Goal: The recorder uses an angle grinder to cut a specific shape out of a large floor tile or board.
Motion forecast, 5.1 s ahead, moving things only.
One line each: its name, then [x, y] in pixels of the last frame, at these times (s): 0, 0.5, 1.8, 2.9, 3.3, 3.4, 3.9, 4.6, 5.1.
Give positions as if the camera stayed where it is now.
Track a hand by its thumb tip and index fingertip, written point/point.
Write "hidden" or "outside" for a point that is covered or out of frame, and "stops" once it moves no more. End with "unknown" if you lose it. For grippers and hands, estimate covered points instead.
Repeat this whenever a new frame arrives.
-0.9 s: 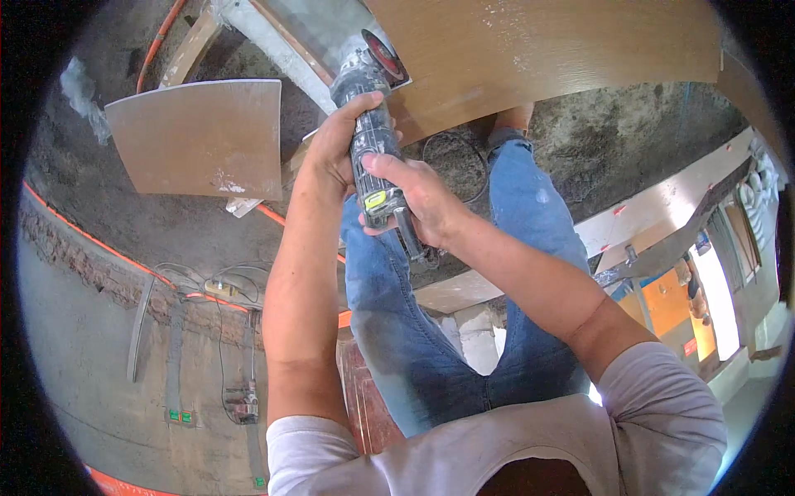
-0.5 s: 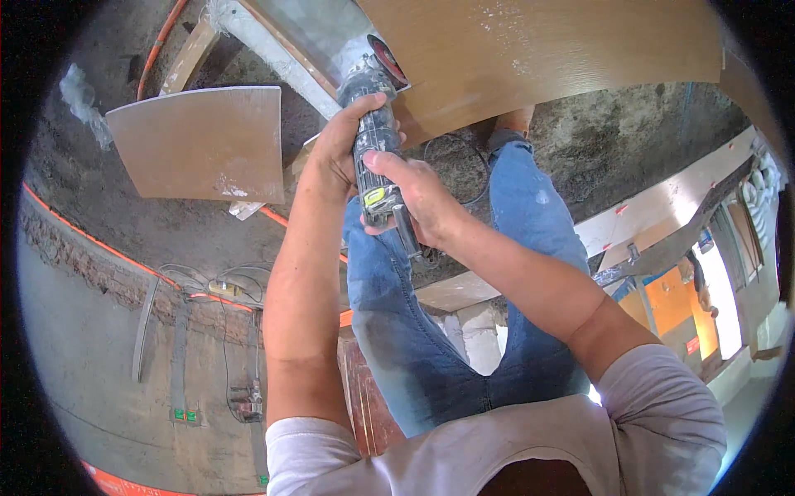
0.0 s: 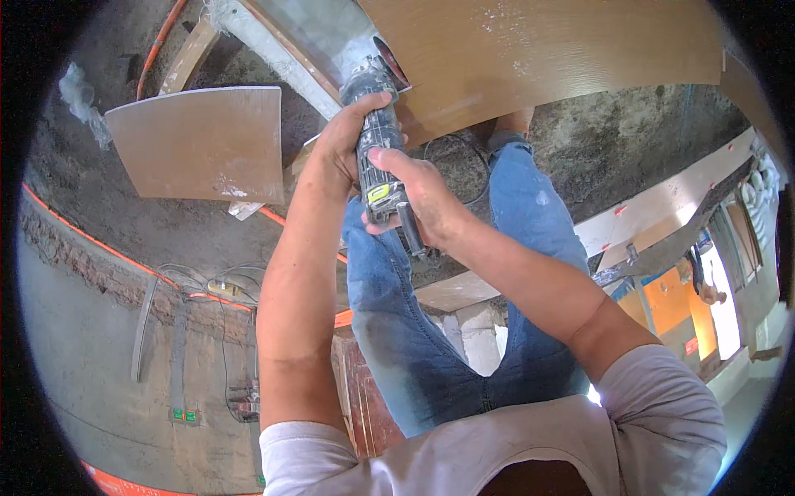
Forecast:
angle grinder with red disc: [378, 136] [376, 135] [368, 269] [344, 366] [388, 392] [390, 395] [328, 381] [205, 393] [181, 363]
rectangular brown tile piece: [201, 144] [201, 144] [201, 144] [201, 144] [196, 146] [189, 167] [148, 196] [63, 309] [90, 289]
left hand: [389, 95]/[392, 111] [388, 95]/[391, 110] [358, 260]/[374, 250] [338, 360]/[345, 355] [376, 390]/[383, 383] [375, 393]/[382, 385] [319, 379]/[326, 374] [207, 395]/[202, 387] [187, 364]/[179, 357]
right hand: [377, 151]/[366, 174] [379, 150]/[367, 173] [427, 350]/[417, 279] [318, 84]/[325, 80] [265, 140]/[278, 128] [246, 154]/[258, 144] [174, 175]/[179, 161] [50, 324]/[44, 320] [74, 312]/[74, 309]

